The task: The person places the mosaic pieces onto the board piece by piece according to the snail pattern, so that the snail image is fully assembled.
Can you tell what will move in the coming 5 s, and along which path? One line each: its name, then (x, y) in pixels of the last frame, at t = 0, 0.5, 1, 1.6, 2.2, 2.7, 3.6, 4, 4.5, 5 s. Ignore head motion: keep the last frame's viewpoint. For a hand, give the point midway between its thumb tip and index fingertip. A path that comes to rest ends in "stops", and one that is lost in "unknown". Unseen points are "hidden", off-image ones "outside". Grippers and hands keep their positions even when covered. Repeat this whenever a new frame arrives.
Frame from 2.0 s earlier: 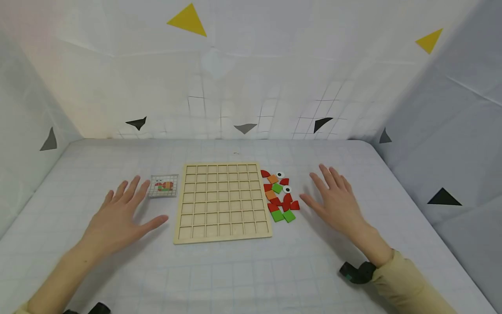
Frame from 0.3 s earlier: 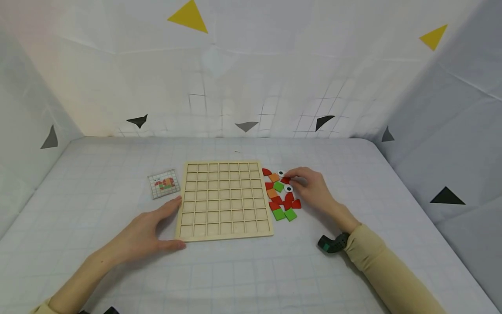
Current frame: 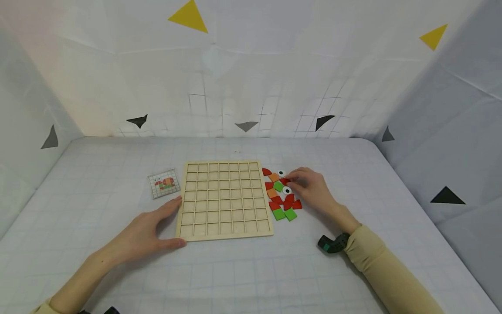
red quarter-circle mosaic piece: (285, 181) (285, 181) (286, 181) (286, 181) (283, 179) (269, 180) (247, 182) stops
right hand: (292, 182) (290, 182) (291, 183) (292, 182) (289, 179) (274, 181) (251, 182) stops

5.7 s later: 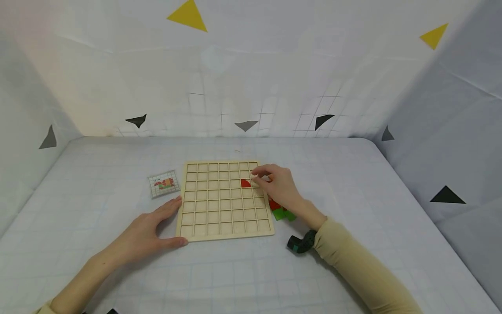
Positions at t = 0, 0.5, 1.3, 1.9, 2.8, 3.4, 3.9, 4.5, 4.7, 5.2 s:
orange square mosaic piece: (274, 176) (274, 176) (273, 177) (273, 177) (275, 177) (270, 177) (253, 181) (238, 183) stops
right hand: (258, 177) (281, 172) (281, 175) (282, 176) (283, 176) (278, 176) (260, 181) (245, 181) stops

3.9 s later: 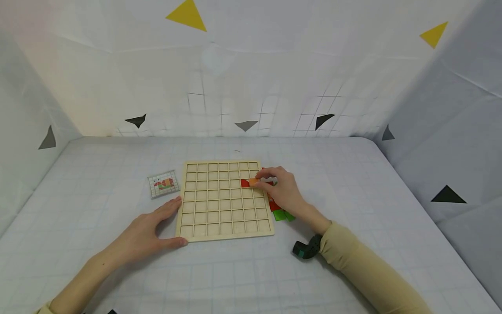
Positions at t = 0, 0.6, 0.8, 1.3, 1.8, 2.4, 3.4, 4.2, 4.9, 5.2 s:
orange square mosaic piece: (253, 181) (238, 183) stops
right hand: (260, 181) (245, 181) (243, 181) (242, 182) (241, 182) (242, 182) (276, 170) (273, 172) stops

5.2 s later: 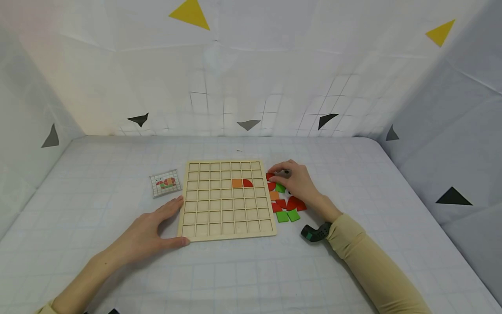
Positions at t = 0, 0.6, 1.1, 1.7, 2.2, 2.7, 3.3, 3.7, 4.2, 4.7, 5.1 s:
red quarter-circle mosaic piece: (270, 175) (271, 174) (264, 180) (250, 187) (249, 191) stops
right hand: (275, 176) (276, 174) (269, 180) (255, 188) (253, 191) (253, 192) (253, 192) (258, 190) (281, 189) (285, 195) (284, 196)

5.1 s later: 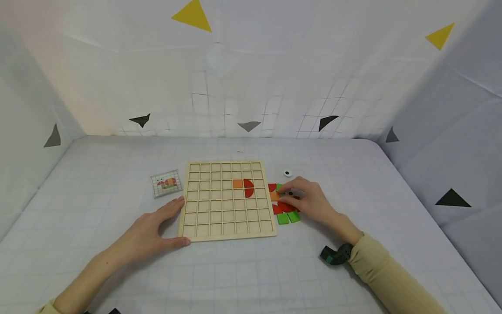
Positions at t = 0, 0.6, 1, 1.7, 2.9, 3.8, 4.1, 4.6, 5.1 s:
orange square mosaic piece: (275, 196) (274, 196) (275, 196) (265, 190) (239, 192) stops
right hand: (284, 197) (283, 198) (283, 198) (273, 190) (247, 193) (247, 193) (247, 194) (254, 189) (283, 185)

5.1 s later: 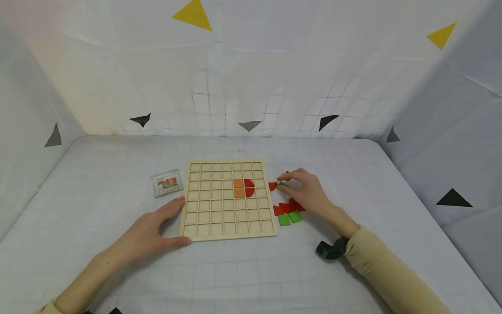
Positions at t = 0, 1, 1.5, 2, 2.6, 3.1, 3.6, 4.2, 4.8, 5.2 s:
red quarter-circle mosaic piece: (272, 186) (275, 188) (274, 189) (274, 188) (273, 185) (255, 185) (237, 184) (228, 183) stops
right hand: (283, 184) (285, 185) (280, 188) (279, 189) (279, 187) (260, 187) (244, 184) (234, 182) (234, 183) (239, 183)

